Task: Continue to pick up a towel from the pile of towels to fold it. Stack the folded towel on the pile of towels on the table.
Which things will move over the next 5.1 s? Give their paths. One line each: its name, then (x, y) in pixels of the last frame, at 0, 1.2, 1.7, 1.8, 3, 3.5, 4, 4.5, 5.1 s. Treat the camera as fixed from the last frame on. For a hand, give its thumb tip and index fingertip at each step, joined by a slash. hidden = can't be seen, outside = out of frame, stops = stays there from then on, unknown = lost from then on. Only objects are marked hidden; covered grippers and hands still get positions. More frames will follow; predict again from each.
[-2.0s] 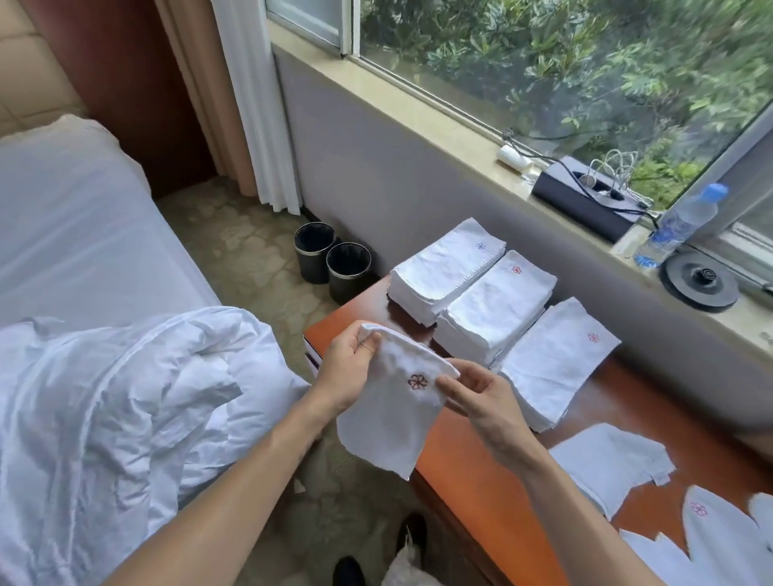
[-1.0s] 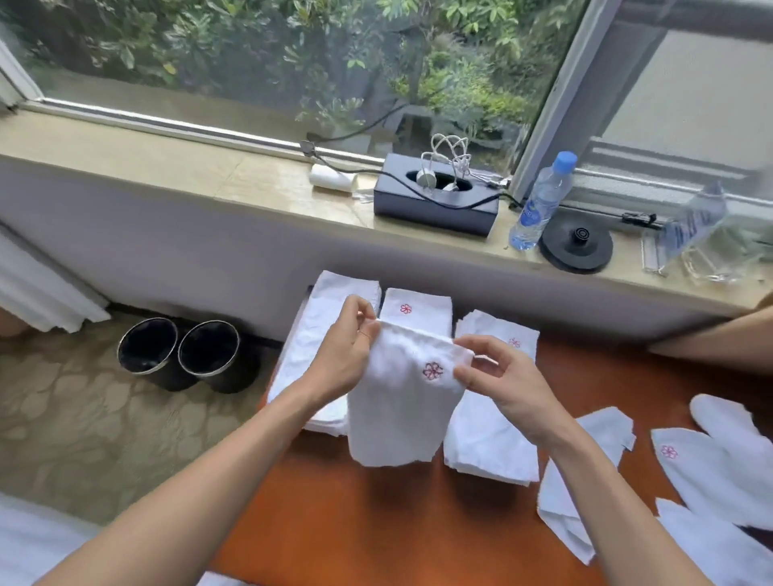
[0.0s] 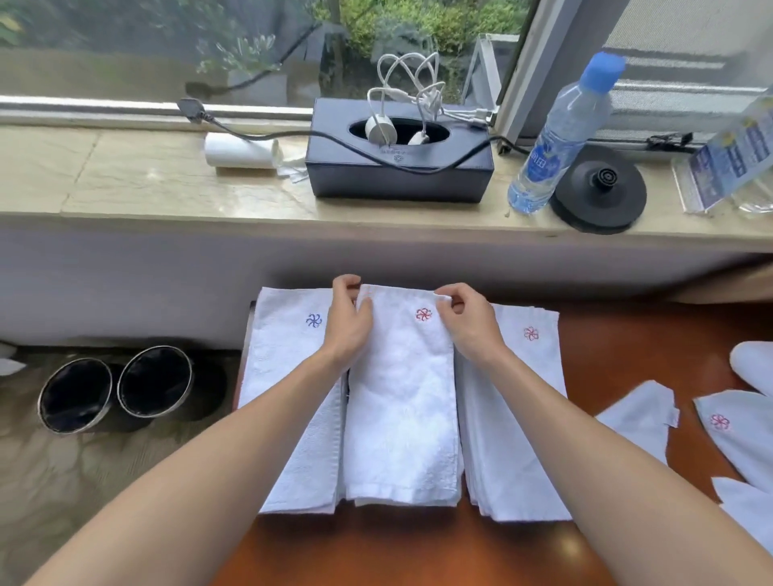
white towel with gray flower: (755, 365) (755, 365) (755, 365) (755, 365) (755, 365) (755, 365) (755, 365) (755, 365) outside
left hand: (364, 299)/(359, 283) (374, 491)/(371, 464) (426, 563)/(423, 514) (463, 585)/(459, 526) outside outside outside outside outside
right hand: (444, 298)/(437, 293) (446, 490)/(435, 464) (504, 550)/(507, 501) (535, 571)/(541, 517) outside outside outside outside outside

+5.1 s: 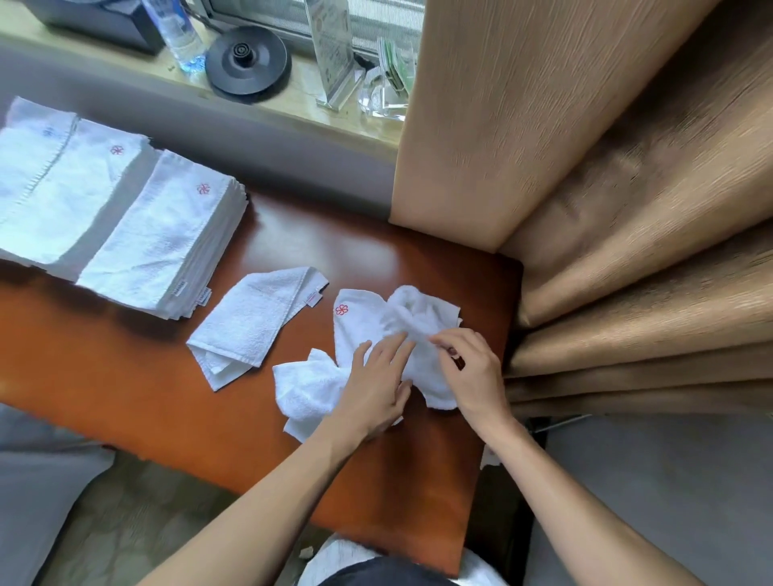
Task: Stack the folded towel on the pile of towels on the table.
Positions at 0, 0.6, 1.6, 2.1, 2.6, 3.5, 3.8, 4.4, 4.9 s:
white towel with gray flower: (422, 318) (487, 386) (496, 455) (500, 463) (482, 486) (491, 522) (475, 475) (527, 496) (515, 484)
left hand: (405, 378)/(410, 338) (485, 411)/(480, 409) (517, 450)/(516, 447) (512, 529)/(551, 506) (528, 509)/(528, 504) (529, 516)/(525, 512) (478, 479)/(482, 480) (531, 526)/(528, 501) (540, 511)/(533, 525)
right hand: (446, 350)/(436, 340) (523, 403)/(518, 389) (568, 474)/(585, 469) (548, 509)/(545, 487) (551, 505)/(535, 481) (537, 530)/(539, 513) (519, 531)/(515, 541) (525, 512)/(523, 499) (545, 516)/(560, 491)

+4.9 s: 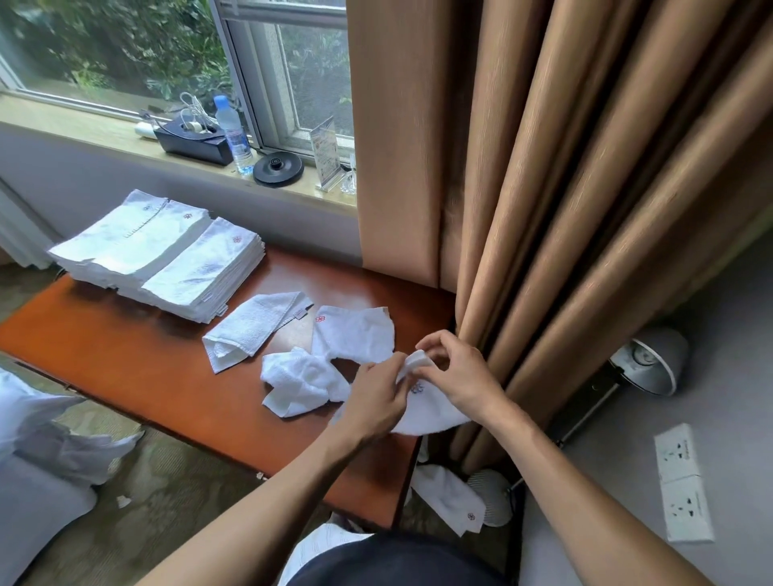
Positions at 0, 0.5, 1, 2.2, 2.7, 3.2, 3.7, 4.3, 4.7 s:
white towel with gray flower: (419, 401) (399, 403) (401, 392) (279, 368) (106, 369) outside outside outside outside
left hand: (412, 373)/(406, 379) (386, 357)/(390, 348) (391, 355)/(388, 355) (230, 321)/(237, 327) (53, 353)/(57, 345) outside outside outside outside
right hand: (412, 371)/(419, 351) (424, 356)/(428, 356) (420, 357)/(415, 351) (308, 322)/(313, 322) (144, 325)/(137, 325) outside outside outside (24, 161)/(18, 163)

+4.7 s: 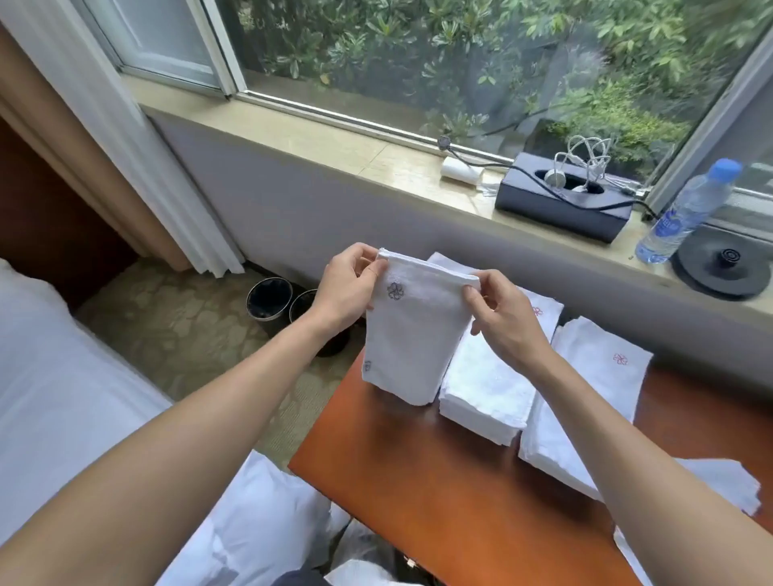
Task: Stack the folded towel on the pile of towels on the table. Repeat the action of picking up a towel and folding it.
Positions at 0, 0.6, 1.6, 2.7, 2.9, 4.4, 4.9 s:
white towel with gray flower: (414, 327) (423, 316) (427, 318) (431, 309) stops
left hand: (382, 258)/(384, 264) (421, 241)/(422, 244) (408, 313)/(419, 295) (480, 474)/(497, 443) (557, 584)/(586, 542) outside outside
right hand: (468, 287)/(465, 294) (479, 265)/(476, 264) (433, 344)/(443, 327) (544, 538)/(556, 508) outside outside outside

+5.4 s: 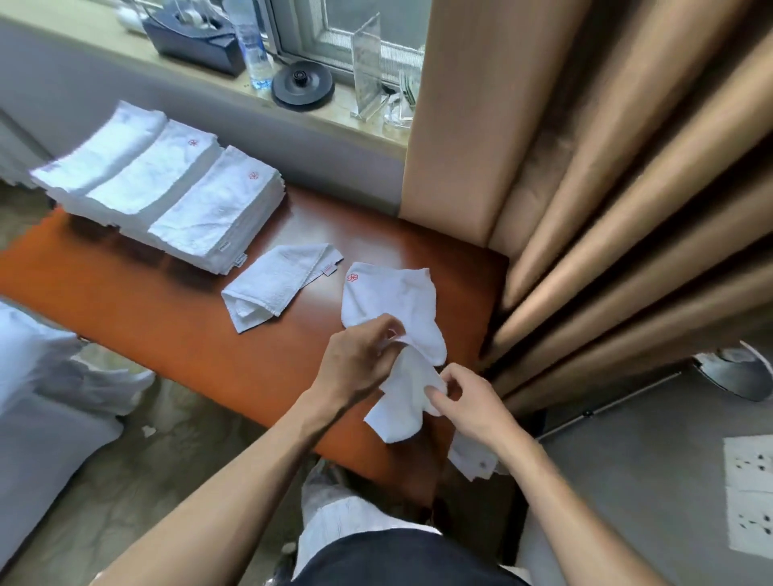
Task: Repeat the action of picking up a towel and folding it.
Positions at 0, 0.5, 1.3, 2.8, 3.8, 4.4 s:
white towel with red flower and tag: (405, 394) (437, 372) (450, 395) (490, 420) (475, 384) (495, 416)
left hand: (396, 343)/(397, 335) (407, 325)/(384, 347) (440, 372)/(452, 351) (502, 382)/(504, 366) (441, 387)/(440, 356) (486, 401)/(505, 399)
right hand: (427, 388)/(444, 398) (504, 371)/(519, 370) (462, 358)/(456, 359) (513, 380)/(520, 333) (505, 385)/(500, 380) (533, 394)/(534, 395)

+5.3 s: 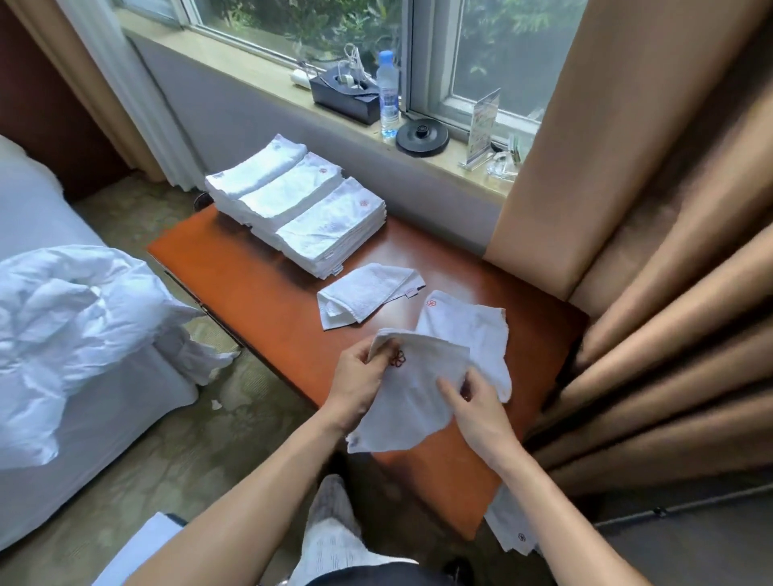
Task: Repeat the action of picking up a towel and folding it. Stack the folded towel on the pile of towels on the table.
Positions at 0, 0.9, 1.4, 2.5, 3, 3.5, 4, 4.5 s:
white towel with red flower and tag: (411, 389) (269, 273) (199, 233) (244, 150) (287, 176) (278, 166) (275, 170) (275, 173)
left hand: (397, 339)/(405, 345) (251, 254)/(259, 255) (187, 201)/(190, 198) (242, 109)/(246, 111) (296, 141)/(299, 144) (254, 183)/(269, 168) (241, 192)/(254, 188) (225, 219)/(239, 212)
right hand: (439, 376)/(437, 371) (302, 264)/(296, 270) (231, 228)/(237, 241) (278, 136)/(271, 148) (319, 161)/(319, 162) (274, 200)/(296, 187) (261, 211)/(273, 208) (252, 240)/(266, 235)

